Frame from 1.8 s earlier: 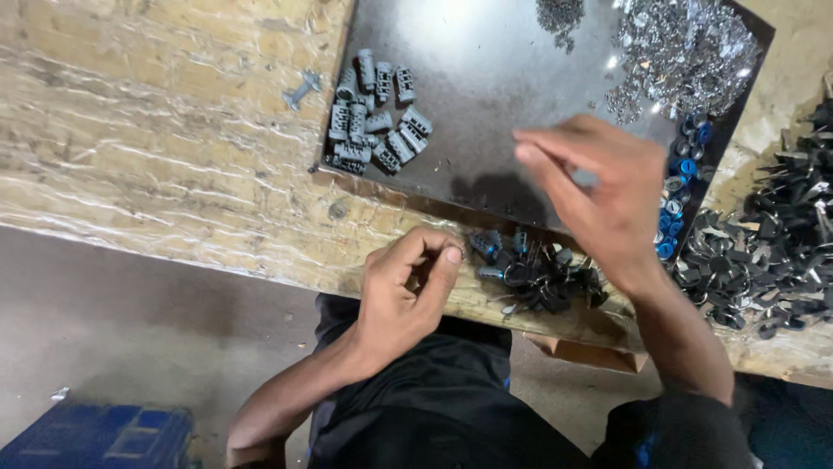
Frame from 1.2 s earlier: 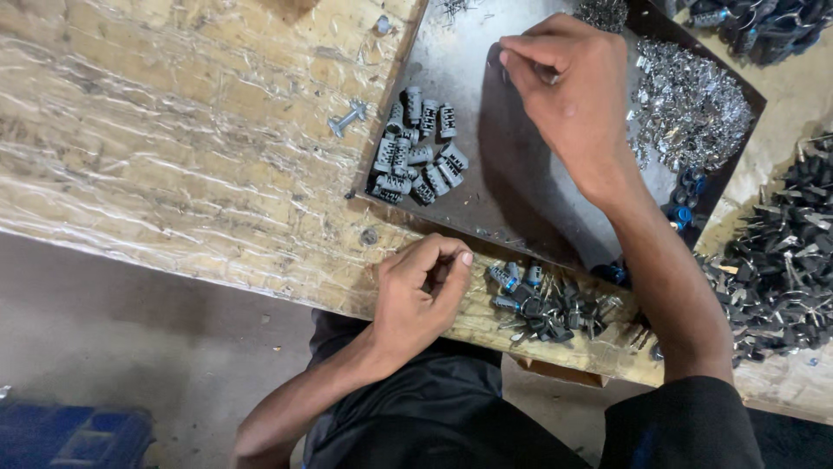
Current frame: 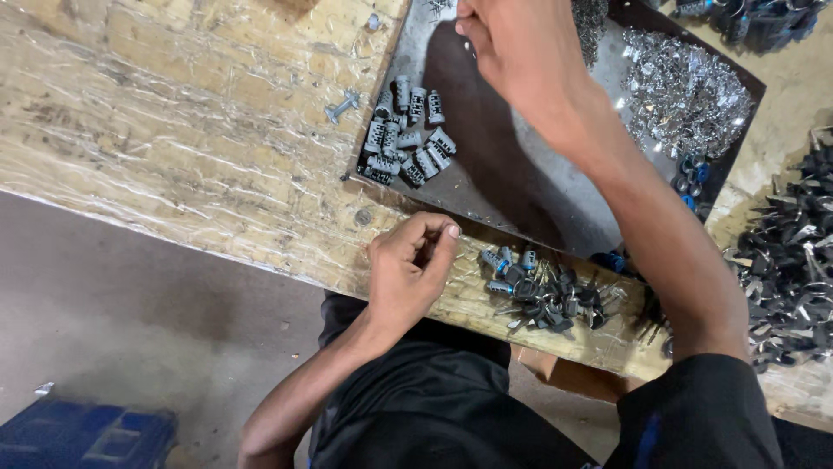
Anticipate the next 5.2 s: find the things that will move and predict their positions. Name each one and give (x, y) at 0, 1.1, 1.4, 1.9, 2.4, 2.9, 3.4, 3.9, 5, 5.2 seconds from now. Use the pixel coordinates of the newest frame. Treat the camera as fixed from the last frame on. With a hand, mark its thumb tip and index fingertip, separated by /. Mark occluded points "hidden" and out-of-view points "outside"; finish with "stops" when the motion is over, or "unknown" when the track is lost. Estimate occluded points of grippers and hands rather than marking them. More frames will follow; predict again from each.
grey slotted lock cylinder: (435, 107) (435, 107) (435, 107) (435, 107) (523, 228) (523, 293) (521, 297) (495, 306) (457, 260) (457, 268)
left hand: (453, 230)/(451, 234) (527, 294)/(534, 294) (520, 299)/(527, 298) (471, 255)/(475, 259) (472, 252)/(481, 262) (505, 283)/(509, 294) (511, 292)/(502, 292) (492, 299)/(493, 288) (453, 260)/(451, 251) (456, 263)/(454, 254)
right hand: (482, 32)/(482, 33) (541, 303)/(559, 293) (537, 305)/(543, 289) (447, 115)/(460, 93) (532, 224)/(534, 199) (521, 298)/(530, 278) (520, 305)/(532, 282) (528, 319)/(552, 299) (603, 198)/(617, 208) (607, 221)/(613, 210)

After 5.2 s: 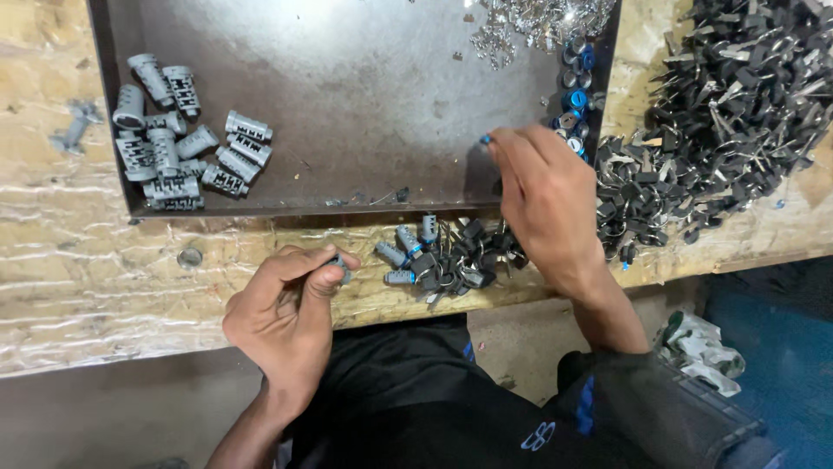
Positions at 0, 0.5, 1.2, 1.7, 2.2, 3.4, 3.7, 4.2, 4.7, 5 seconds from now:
grey slotted lock cylinder: (340, 268) (436, 367) hidden hidden hidden hidden hidden hidden (378, 254) (389, 270)
blue round lock cap: (485, 139) (426, 208) (340, 309) (339, 284) (345, 271) (377, 248) (380, 243) (407, 264) hidden hidden
bunch of black-headed keys with lock cylinders: (462, 257) (462, 257) (461, 257) (430, 270) (433, 267) (434, 260) (438, 260) (448, 262) (459, 252) (459, 252)
left hand: (339, 262)/(332, 252) (451, 348)/(435, 340) (345, 308)/(347, 291) (340, 278)/(340, 262) (351, 269)/(349, 254) (384, 255)/(382, 241) (389, 250)/(392, 241) (395, 264)/(402, 245) (388, 279)/(409, 251) (387, 269)/(389, 248)
right hand: (494, 153)/(495, 139) (449, 367)/(455, 332) (461, 283)/(468, 259) (436, 292)/(437, 256) (430, 265)/(434, 234) (452, 242)/(449, 219) (457, 242)/(454, 217) (430, 250)/(436, 231) (486, 199)/(486, 184) (468, 68)/(468, 54)

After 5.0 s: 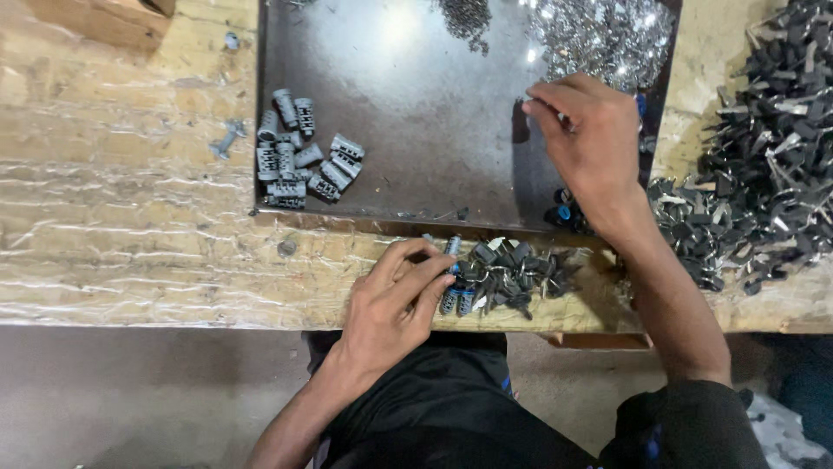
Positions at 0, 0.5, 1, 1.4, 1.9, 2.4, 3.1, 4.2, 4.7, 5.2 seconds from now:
grey slotted lock cylinder: (444, 279) (464, 304) (439, 265) stops
left hand: (442, 279)/(446, 259) (468, 307)/(475, 284) (416, 255)/(416, 252) (414, 255)/(413, 249) (397, 247)/(397, 248) (395, 246)/(396, 251) (485, 286)/(480, 283) (394, 247)/(395, 246) (391, 250)/(396, 254) (452, 290)/(462, 290)
right hand: (528, 111)/(528, 100) (474, 298)/(481, 288) (482, 105)/(469, 85) (462, 73)/(458, 63) (467, 67)/(459, 63) (453, 75)/(454, 69) (499, 289)/(503, 280) (377, 47)/(349, 22) (413, 143)/(423, 138) (459, 298)/(471, 300)

